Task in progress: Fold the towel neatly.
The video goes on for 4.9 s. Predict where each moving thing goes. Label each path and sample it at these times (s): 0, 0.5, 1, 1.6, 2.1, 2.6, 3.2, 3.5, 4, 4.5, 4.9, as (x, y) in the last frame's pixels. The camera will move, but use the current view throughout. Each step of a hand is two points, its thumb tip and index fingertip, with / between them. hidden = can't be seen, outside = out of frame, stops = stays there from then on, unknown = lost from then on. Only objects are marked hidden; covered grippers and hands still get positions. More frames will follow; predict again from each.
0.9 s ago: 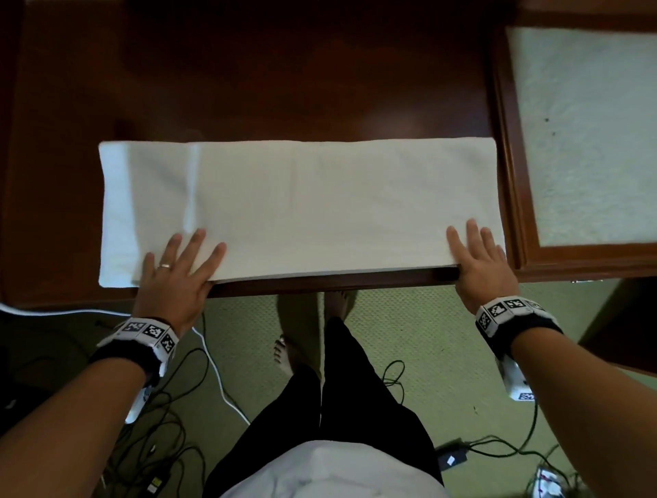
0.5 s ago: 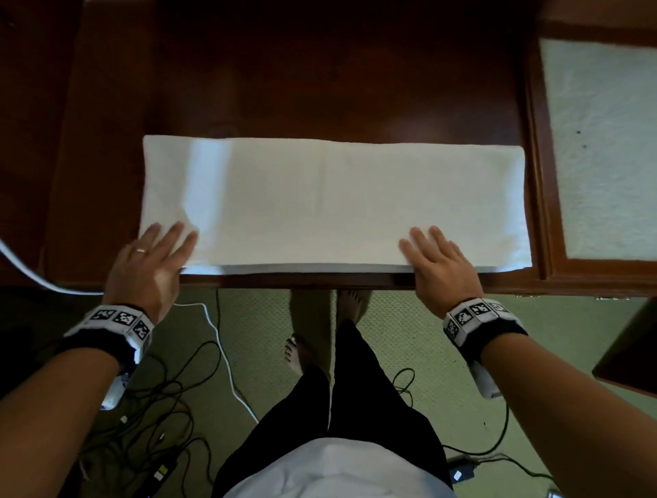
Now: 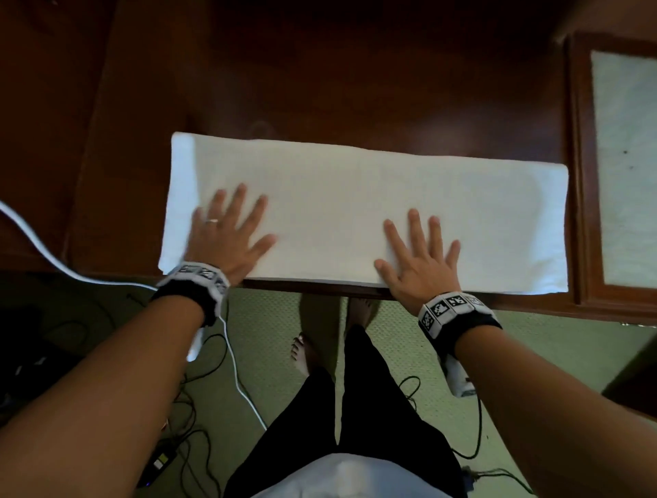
white hotel towel with gold lettering: (365, 217) (365, 217) (365, 217) (365, 217) (382, 216) (504, 102) (418, 163) (423, 175) (430, 176) (418, 185) (420, 185)
left hand: (268, 233)/(260, 195) (334, 236)/(317, 198) (333, 239)/(316, 200) (335, 237)/(318, 199) (349, 218)/(320, 202) (341, 222)/(323, 229) (319, 148)/(325, 138) (323, 217)/(356, 194) (331, 218)/(347, 208) (304, 227)/(318, 218) (354, 227)/(375, 192)
right hand: (379, 260)/(390, 221) (375, 234)/(382, 197) (431, 223)/(437, 189) (545, 260)/(543, 249) (526, 228)/(532, 227) outside (387, 235)/(393, 200) (416, 283)/(418, 235) (421, 300)/(429, 273) (407, 312)/(412, 293) (396, 236)/(423, 217)

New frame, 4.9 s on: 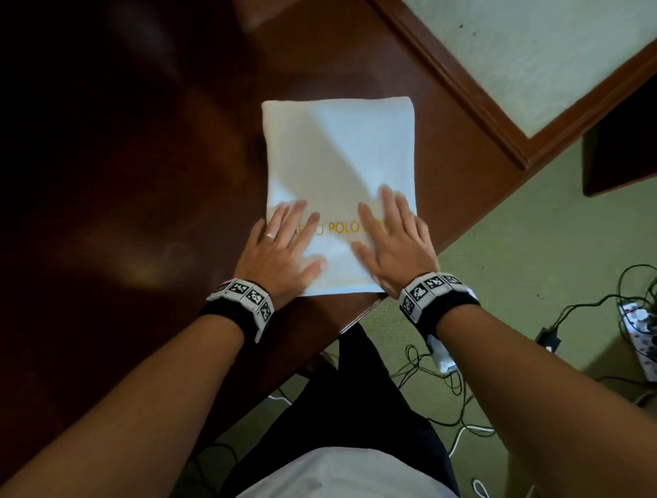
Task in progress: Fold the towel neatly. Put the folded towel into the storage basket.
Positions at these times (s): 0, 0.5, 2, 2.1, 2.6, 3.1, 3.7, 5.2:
white hotel towel with gold lettering: (341, 195) (341, 195) (541, 73) (624, 24) outside outside outside outside
left hand: (321, 267)/(312, 223) (324, 182)/(313, 136) (543, 54)/(472, 45) outside outside outside unknown
right hand: (358, 244)/(365, 210) (352, 174)/(351, 137) (617, 80)/(628, 93) outside outside outside outside outside

